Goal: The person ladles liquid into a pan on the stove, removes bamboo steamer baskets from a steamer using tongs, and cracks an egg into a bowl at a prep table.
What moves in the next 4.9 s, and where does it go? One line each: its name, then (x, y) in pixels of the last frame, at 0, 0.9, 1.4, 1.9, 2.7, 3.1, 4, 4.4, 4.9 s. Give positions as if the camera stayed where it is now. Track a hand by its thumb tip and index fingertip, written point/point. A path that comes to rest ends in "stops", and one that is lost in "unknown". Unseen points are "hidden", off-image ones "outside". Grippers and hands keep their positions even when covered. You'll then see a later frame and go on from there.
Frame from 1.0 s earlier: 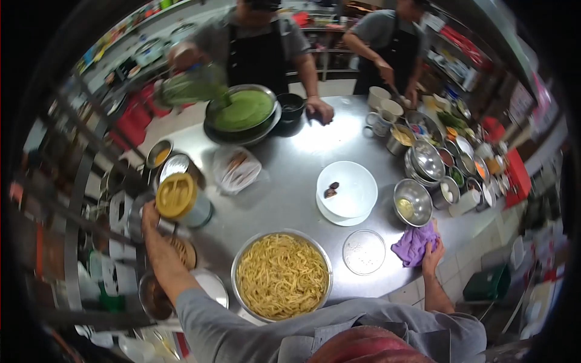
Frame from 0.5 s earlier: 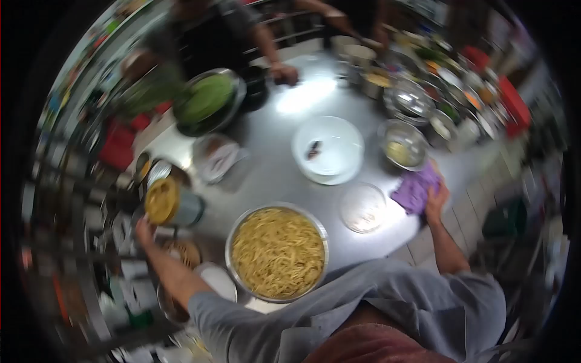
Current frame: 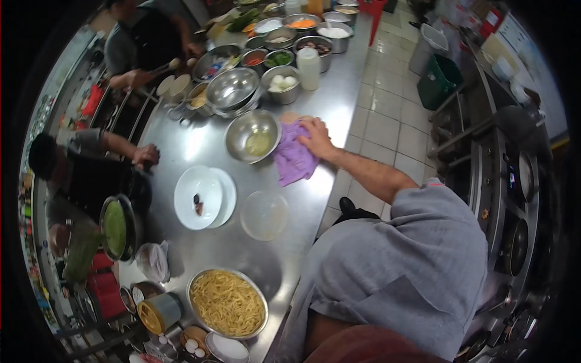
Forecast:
white egg: hidden (359, 130) (351, 128) (347, 130) (291, 149) (192, 196) (197, 196) (196, 197) (194, 186)
left hand: (143, 356)/(137, 342) (345, 140)/(334, 137) (312, 157)/(296, 154) (280, 191)/(269, 189) (280, 178)/(268, 151) (198, 202)/(186, 193) (199, 195)/(196, 197) (202, 200)/(197, 198) (193, 207)/(178, 199)
right hand: (301, 138)/(302, 124) (362, 141)/(358, 122) (349, 135)/(349, 123) (347, 134)/(346, 127) (286, 133)/(284, 141) (188, 187)/(188, 190) (199, 196)/(193, 192) (204, 197)/(194, 193) (203, 183)/(191, 186)

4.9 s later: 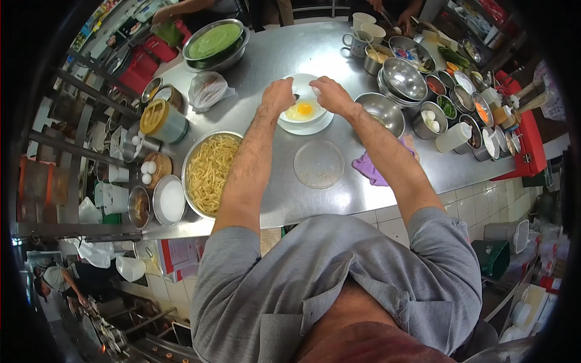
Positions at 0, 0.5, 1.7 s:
white egg: (314, 90) (386, 98) (480, 237)
left hand: (294, 98)/(292, 82) (387, 115)/(372, 85) (480, 239)/(481, 240)
right hand: (322, 96)/(313, 87) (394, 107)/(396, 93) (452, 311)/(450, 311)

